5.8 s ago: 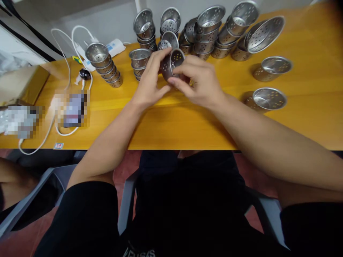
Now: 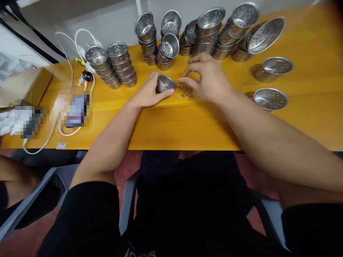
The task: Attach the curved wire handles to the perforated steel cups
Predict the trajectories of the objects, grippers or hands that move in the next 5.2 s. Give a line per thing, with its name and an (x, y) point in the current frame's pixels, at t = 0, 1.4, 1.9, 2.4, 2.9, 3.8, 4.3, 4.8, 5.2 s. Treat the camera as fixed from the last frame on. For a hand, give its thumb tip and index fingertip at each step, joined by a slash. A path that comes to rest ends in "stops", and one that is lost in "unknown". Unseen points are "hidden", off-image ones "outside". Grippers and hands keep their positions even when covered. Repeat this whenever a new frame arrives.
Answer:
perforated steel cup: (166, 84) (160, 80) (158, 81) (158, 81) (158, 81) (158, 81) (158, 81) (169, 91) (170, 92)
perforated steel cup: (169, 46) (176, 52) (170, 56) (164, 72) (165, 75) (152, 72) (175, 63) (169, 83) (171, 82)
perforated steel cup: (165, 58) (169, 62) (160, 68) (153, 79) (153, 81) (142, 75) (146, 85) (152, 89) (152, 89)
left hand: (174, 95)/(167, 81) (166, 90)/(159, 63) (172, 80)/(165, 39) (172, 90)/(168, 60) (172, 95)/(168, 63) (155, 71)/(153, 68) (156, 81)/(152, 62) (164, 91)/(161, 75) (164, 90)/(162, 76)
right hand: (176, 85)/(178, 80) (172, 69)/(174, 68) (168, 78)/(169, 81) (167, 95)/(169, 87) (170, 86)/(168, 86) (176, 86)/(169, 75) (175, 75)/(177, 79) (169, 90)/(170, 88) (168, 96)/(168, 94)

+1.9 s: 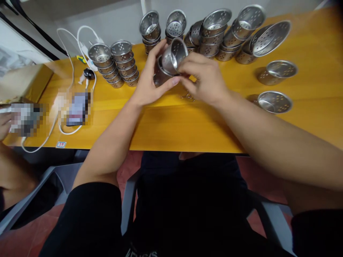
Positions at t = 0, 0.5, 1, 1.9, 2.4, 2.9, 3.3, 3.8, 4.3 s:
perforated steel cup: (160, 80) (160, 80) (160, 80) (160, 80) (160, 80) (172, 91) (172, 92) (171, 87) (171, 87)
perforated steel cup: (175, 56) (168, 71) (169, 75) (155, 71) (180, 63) (172, 83) (174, 82) (172, 76) (172, 76)
perforated steel cup: (165, 68) (157, 79) (157, 80) (145, 74) (149, 85) (155, 88) (155, 89) (153, 72) (165, 76)
left hand: (176, 81)/(170, 38) (176, 90)/(172, 60) (175, 95)/(172, 63) (158, 71)/(156, 67) (159, 81)/(155, 62) (167, 91)/(164, 75) (168, 90)/(164, 76) (165, 90)/(153, 57) (173, 97)/(171, 62)
right hand: (172, 78)/(173, 81) (170, 96)/(172, 87) (174, 87)/(171, 86) (179, 86)/(172, 75) (180, 75)/(181, 79) (173, 90)/(173, 88) (171, 96)/(170, 94) (169, 94)/(164, 79) (170, 95)/(165, 85)

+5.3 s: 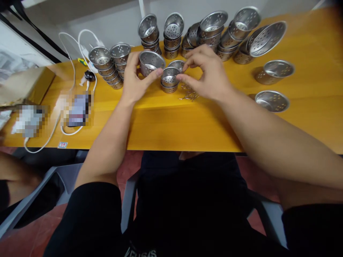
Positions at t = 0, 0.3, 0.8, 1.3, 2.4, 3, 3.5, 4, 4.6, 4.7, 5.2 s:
perforated steel cup: (170, 88) (170, 88) (162, 93) (160, 92) hidden hidden hidden (156, 83) stops
perforated steel cup: (170, 77) (170, 77) (162, 86) (160, 86) hidden hidden hidden (156, 78) stops
perforated steel cup: (151, 65) (154, 64) (163, 72) (160, 76) (151, 69) stops
perforated steel cup: (177, 66) (177, 66) (177, 66) (177, 66) (170, 69) (168, 74) (168, 70) (151, 56) (152, 58) stops
left hand: (158, 75)/(151, 55) (161, 75)/(151, 58) (164, 81)/(159, 57) (159, 88)/(154, 67) (173, 87)/(170, 48) (168, 88)/(178, 58) (167, 85)/(175, 56) (160, 71)/(145, 45) (170, 84)/(172, 62) (169, 86)/(172, 62) (160, 74)/(158, 50)
right hand: (174, 77)/(177, 76) (177, 91)/(183, 84) (170, 93)/(166, 63) (168, 99)/(160, 77) (167, 90)/(168, 84) (170, 78)/(178, 82) (169, 75)/(180, 80) (172, 88)/(178, 84) (173, 97)/(179, 94) stops

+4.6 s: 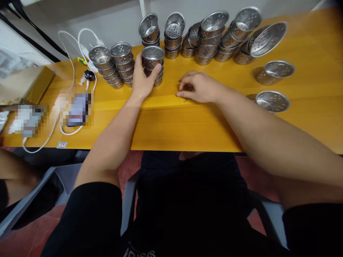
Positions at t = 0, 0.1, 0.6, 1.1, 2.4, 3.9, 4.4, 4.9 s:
perforated steel cup: (157, 83) (157, 83) (158, 83) (158, 82) hidden (147, 77) stops
perforated steel cup: (158, 77) (158, 77) (158, 78) (154, 76) (147, 72) stops
perforated steel cup: (152, 71) (152, 71) (153, 71) (154, 70) (146, 66) stops
perforated steel cup: (153, 57) (153, 58) (153, 58) (153, 57) (143, 54) stops
perforated steel cup: (272, 101) (272, 101) (272, 101) (272, 101) (272, 101) hidden (180, 74) (172, 72)
left hand: (170, 83)/(172, 61) (170, 86)/(172, 62) (160, 73)/(158, 49) (173, 93)/(179, 58) (180, 86)/(187, 63) (172, 92)/(172, 75) (182, 94)/(180, 57) (174, 86)/(173, 55)

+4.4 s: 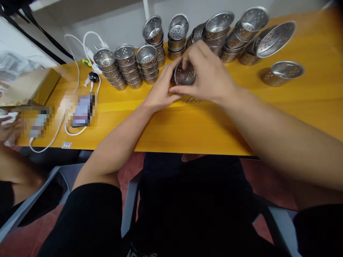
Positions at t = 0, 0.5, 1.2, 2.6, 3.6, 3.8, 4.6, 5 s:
perforated steel cup: (184, 75) (176, 73) (174, 80) (172, 83) (174, 79) (179, 77) stops
perforated steel cup: (219, 25) (219, 25) (219, 25) (219, 25) (219, 25) (219, 24) (190, 52) (175, 66)
perforated steel cup: (215, 39) (215, 39) (215, 39) (215, 39) (215, 39) (215, 39) (183, 66) (168, 79)
pile of curved wire handles: (192, 99) (192, 99) (192, 99) (196, 95) (209, 94) stops
left hand: (185, 95)/(184, 58) (178, 87)/(176, 56) (184, 90)/(178, 63) (178, 92)/(170, 78) (168, 83)/(166, 74) (172, 84)/(169, 76) (180, 78)/(170, 54) (188, 83)/(176, 57)
right hand: (168, 92)/(172, 70) (174, 93)/(170, 83) (177, 90)/(174, 79) (186, 91)/(189, 87) (214, 72)/(207, 68) (216, 51)/(217, 30) unknown

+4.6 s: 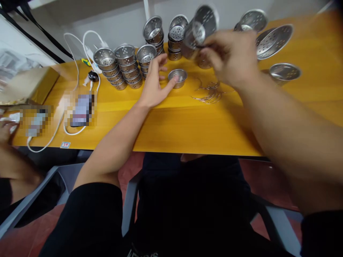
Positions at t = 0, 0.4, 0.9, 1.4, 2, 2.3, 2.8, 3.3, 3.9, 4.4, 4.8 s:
perforated steel cup: (189, 54) (175, 67) (174, 79) (174, 79) (173, 81) (168, 76) (172, 76) (186, 72) stops
perforated steel cup: (183, 66) (168, 79) (165, 84) (164, 84) (163, 85) (160, 83) (162, 84) (165, 87) (168, 80) (171, 81) (172, 80)
left hand: (180, 79)/(170, 55) (188, 84)/(176, 57) (184, 93)/(176, 71) (177, 96)/(175, 68) (176, 98)/(173, 74) (174, 91)/(167, 74) (175, 90)/(171, 72) (177, 92)/(174, 69) (179, 95)/(169, 67) (181, 96)/(176, 70) (178, 96)/(179, 67)

